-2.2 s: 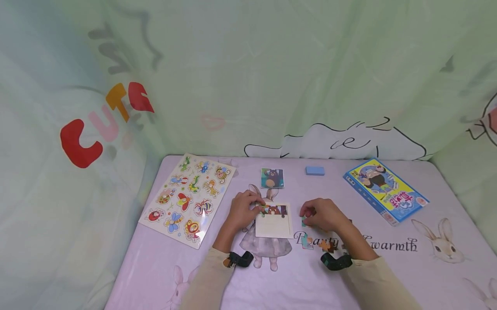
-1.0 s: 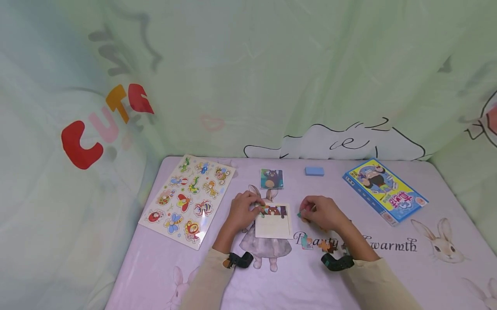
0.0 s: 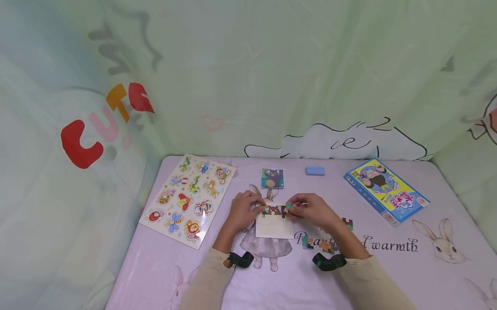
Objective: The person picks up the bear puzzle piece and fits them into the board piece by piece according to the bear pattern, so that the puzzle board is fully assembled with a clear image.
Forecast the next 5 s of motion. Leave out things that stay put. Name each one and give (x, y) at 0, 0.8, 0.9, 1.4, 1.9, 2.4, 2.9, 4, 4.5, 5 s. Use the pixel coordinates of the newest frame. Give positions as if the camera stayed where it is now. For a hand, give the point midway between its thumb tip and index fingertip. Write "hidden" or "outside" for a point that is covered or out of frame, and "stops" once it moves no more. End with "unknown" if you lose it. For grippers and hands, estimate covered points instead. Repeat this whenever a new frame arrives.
teal and brown edge puzzle piece: (290, 206) (285, 212) (284, 212) (282, 213) (274, 218) (265, 219) stops
right hand: (299, 207) (294, 211) (293, 212) (292, 214) (283, 215) (279, 215) (281, 218) (285, 217) (283, 216) (279, 213)

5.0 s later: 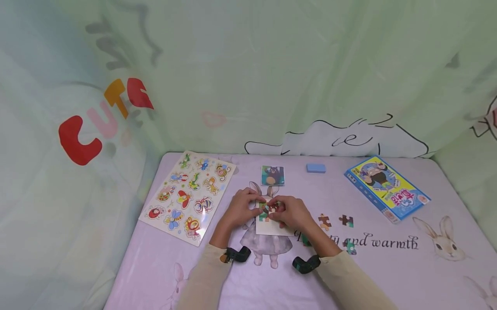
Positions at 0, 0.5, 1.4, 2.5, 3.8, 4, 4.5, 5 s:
brown bear center puzzle piece: (325, 220) (325, 220) (325, 220) hidden (323, 219) (324, 218) (325, 217) (301, 215)
right hand: (280, 211) (279, 210) (279, 210) (310, 206) (335, 220) (336, 220) (333, 217) (311, 209)

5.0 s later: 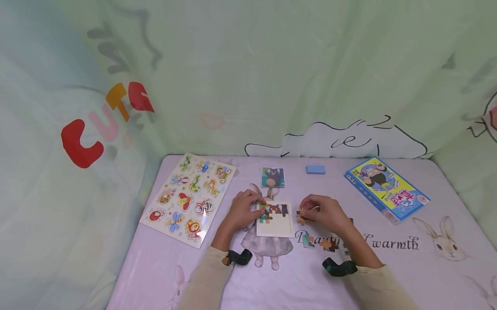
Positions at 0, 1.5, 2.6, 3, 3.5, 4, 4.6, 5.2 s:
brown bear center puzzle piece: (301, 216) (273, 218) stops
right hand: (311, 210) (288, 214) (287, 215) (287, 215) (287, 214) (287, 215) (297, 213) (303, 212)

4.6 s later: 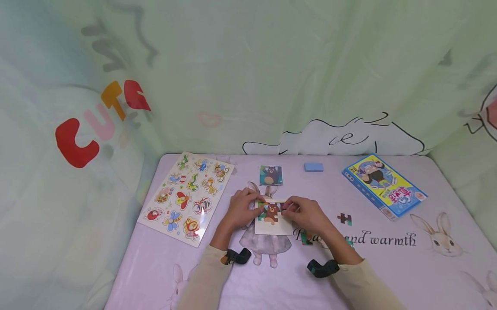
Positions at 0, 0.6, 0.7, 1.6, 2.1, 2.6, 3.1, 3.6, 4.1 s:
right hand: (295, 211) (301, 210) (301, 210) (300, 212) (298, 214) (297, 214) (302, 213) (332, 213) (355, 218)

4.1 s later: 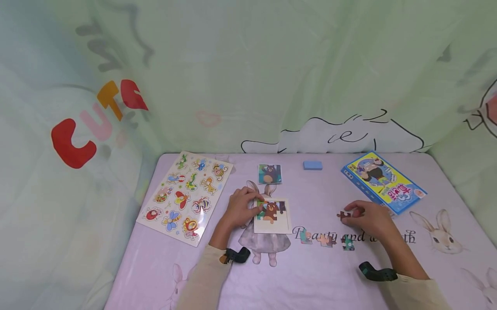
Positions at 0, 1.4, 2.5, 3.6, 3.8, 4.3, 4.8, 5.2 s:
dark brown and green puzzle piece: (344, 215) (313, 211) (282, 215) stops
left hand: (274, 203) (274, 203) (274, 203) (286, 207) (286, 207) (285, 207) (286, 209) (279, 207)
right hand: (354, 216) (326, 209) (296, 212) stops

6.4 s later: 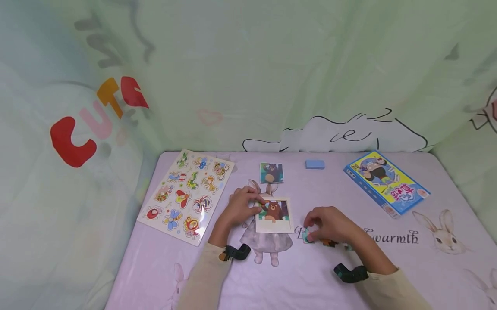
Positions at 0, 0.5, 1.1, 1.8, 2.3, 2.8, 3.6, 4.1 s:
teal corner puzzle piece: (308, 235) (308, 234) (281, 227) (265, 222) stops
right hand: (316, 233) (317, 232) (293, 222) (278, 216) stops

